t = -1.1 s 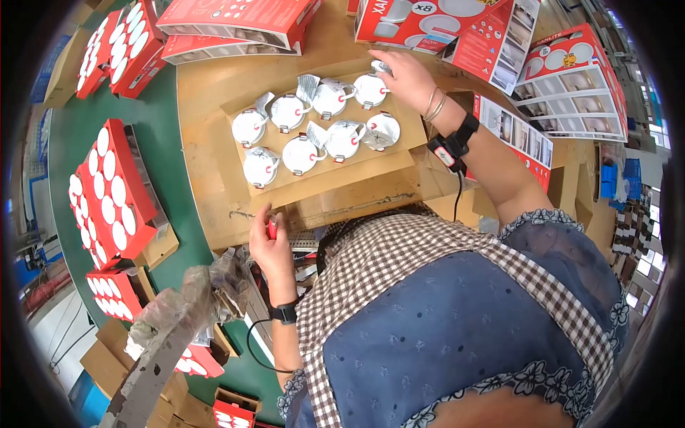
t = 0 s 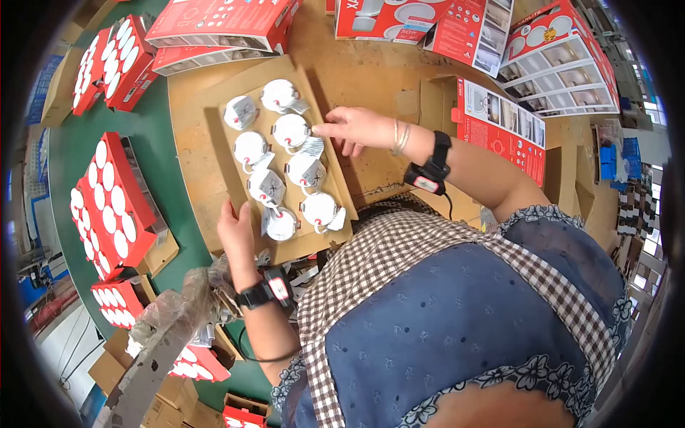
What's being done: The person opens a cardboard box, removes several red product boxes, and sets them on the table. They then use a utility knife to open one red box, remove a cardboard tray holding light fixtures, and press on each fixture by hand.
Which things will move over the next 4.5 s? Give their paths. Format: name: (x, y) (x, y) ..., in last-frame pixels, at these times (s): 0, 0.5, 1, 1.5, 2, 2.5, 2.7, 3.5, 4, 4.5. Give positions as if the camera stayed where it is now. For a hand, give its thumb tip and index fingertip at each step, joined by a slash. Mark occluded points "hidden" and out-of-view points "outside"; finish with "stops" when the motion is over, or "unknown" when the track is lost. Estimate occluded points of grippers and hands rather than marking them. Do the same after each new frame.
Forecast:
small red utility knife: hidden (189, 163) (322, 195) (308, 209) (303, 147) (301, 152) (301, 154) (275, 120) (278, 134) (279, 137)
left hand: (244, 203)/(234, 195) (207, 157)/(191, 149) (323, 201)/(318, 183) (306, 209)/(305, 189) (304, 152)/(300, 135) (302, 155)/(300, 139) (301, 156)/(299, 141) (280, 124)/(269, 111) (272, 138)/(276, 118) (272, 135)/(276, 121)
right hand: (316, 132)/(329, 130) (355, 156)/(356, 160) (349, 105)/(347, 103) (342, 119)/(341, 117) (338, 123)/(338, 123) (336, 125)/(334, 125) (334, 126)/(332, 126) (301, 97)/(298, 96) (300, 101)/(297, 101) (297, 102)/(296, 101)

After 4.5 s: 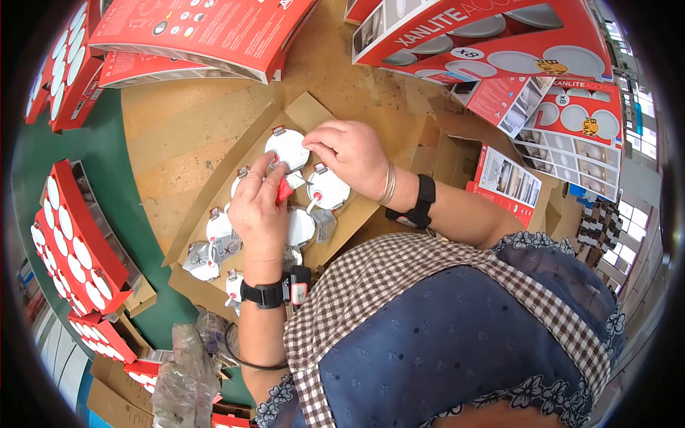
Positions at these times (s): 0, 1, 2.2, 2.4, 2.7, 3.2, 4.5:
small red utility knife: (286, 188) (283, 189) (298, 256) (287, 238) (289, 230) stops
left hand: (275, 184)/(282, 169) (274, 184)/(279, 169) (300, 255)/(295, 240) (289, 240)/(280, 224) (289, 227)/(280, 214) (284, 229)/(280, 216) (283, 229)/(280, 218)
right hand: (311, 147)/(308, 143) (309, 147)/(307, 142) (325, 206)/(324, 202) (323, 204)/(321, 201) (318, 204)/(318, 200) stops

